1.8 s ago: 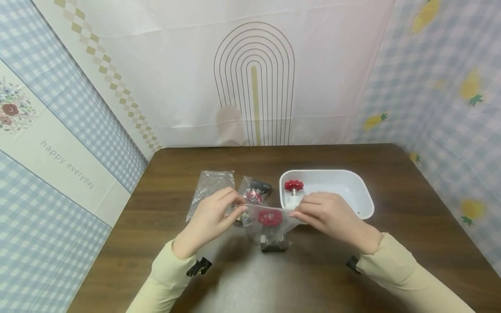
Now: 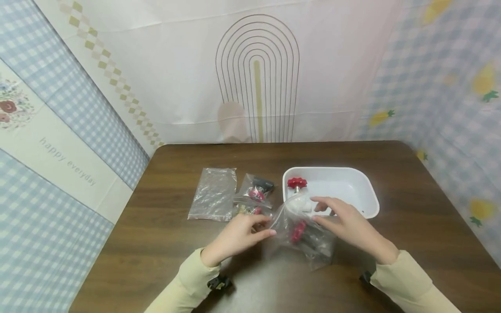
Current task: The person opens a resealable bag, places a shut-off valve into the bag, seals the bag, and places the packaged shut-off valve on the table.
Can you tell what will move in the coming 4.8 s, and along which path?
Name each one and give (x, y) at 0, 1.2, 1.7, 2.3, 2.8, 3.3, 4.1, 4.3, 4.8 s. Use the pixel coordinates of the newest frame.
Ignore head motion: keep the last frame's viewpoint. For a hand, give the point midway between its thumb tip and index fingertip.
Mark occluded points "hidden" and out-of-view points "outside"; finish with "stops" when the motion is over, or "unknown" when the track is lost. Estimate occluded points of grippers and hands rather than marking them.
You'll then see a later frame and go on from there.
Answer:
clear bag with red-handled steel valve: (305, 237) (320, 231) (305, 232) (282, 219) (277, 213) (277, 213) (286, 211) stops
white plastic tray: (331, 190) (329, 181) (330, 180) (327, 176) stops
left hand: (275, 230) (224, 213) (253, 215) (259, 208) (262, 202) (255, 201) (207, 216) (212, 221) (216, 225)
right hand: (312, 211) (326, 222) (311, 226) (289, 211) (282, 205) (285, 203) (229, 207) (226, 217) (230, 225)

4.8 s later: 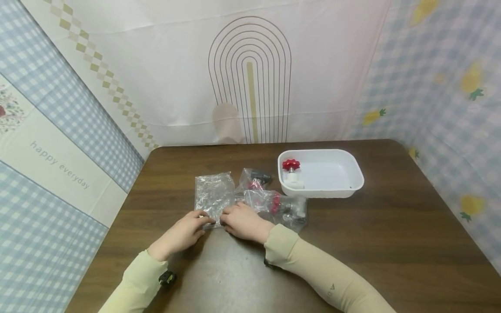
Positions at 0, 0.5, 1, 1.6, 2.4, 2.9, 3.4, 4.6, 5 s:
clear resealable bag: (214, 197) (215, 197) (209, 193) (213, 192) (243, 175) (229, 173) (235, 171) (239, 172) (236, 176)
left hand: (211, 225) (212, 223) (206, 201) (210, 191) (236, 183) (248, 187) (244, 185) (225, 183) (224, 183)
right hand: (225, 226) (226, 226) (220, 203) (220, 186) (241, 182) (245, 183) (249, 183) (263, 182) (285, 169)

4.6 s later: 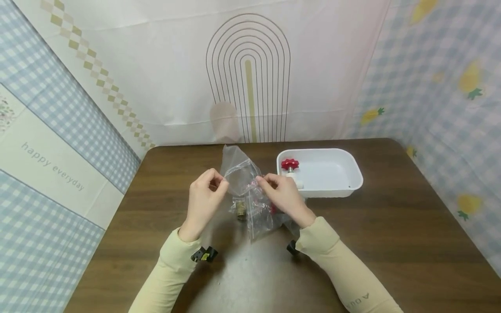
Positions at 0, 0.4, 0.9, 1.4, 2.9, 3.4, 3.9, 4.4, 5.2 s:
clear resealable bag: (239, 172) (235, 176) (236, 178) (238, 179) (242, 184) (243, 183) (245, 182) (241, 185) (244, 181)
white shut-off valve with red handle: (291, 171) (291, 171) (290, 173) (289, 173) (266, 173) (257, 197) (255, 203) (254, 199) (253, 190)
left hand: (224, 183) (224, 184) (225, 186) (228, 189) (231, 188) (232, 188) (235, 190) (238, 193) (247, 199)
right hand: (262, 182) (285, 168) (287, 182) (287, 183) (269, 193) (261, 214) (259, 219) (258, 214) (253, 204)

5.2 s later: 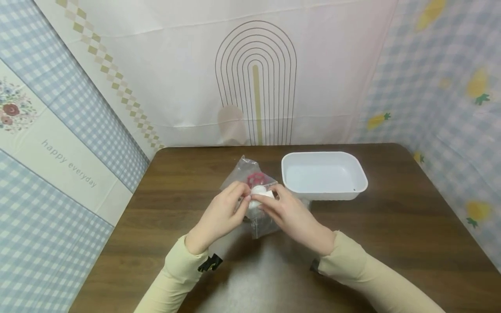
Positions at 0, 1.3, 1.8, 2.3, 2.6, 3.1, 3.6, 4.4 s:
clear resealable bag: (249, 181) (251, 202) (250, 218) (260, 228) stops
white shut-off valve with red handle: (258, 189) (248, 210) (247, 228) (264, 234) (265, 234) (261, 229) stops
left hand: (252, 198) (239, 187) (240, 194) (243, 212) (243, 213) (241, 206) (250, 204) (250, 204)
right hand: (258, 204) (267, 209) (268, 215) (274, 212) (279, 213) (281, 211) (256, 205) (255, 203)

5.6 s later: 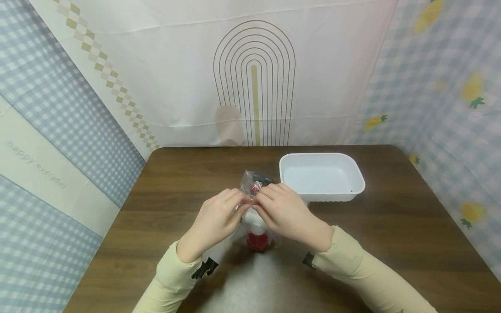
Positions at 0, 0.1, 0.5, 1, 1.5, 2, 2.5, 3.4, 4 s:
clear resealable bag: (255, 230) (255, 229) (256, 229) (255, 228) (256, 229) (257, 228) (257, 229) (217, 200) hidden
white shut-off valve with red handle: (257, 232) (257, 232) (258, 232) (256, 232) (256, 232) (257, 232) (257, 233) (215, 199) hidden
left hand: (251, 205) (251, 205) (254, 206) (254, 206) (252, 207) (248, 209) (243, 212) (204, 193) unknown
right hand: (256, 205) (255, 206) (260, 208) (260, 208) (263, 209) (277, 210) (287, 216) (242, 190) unknown

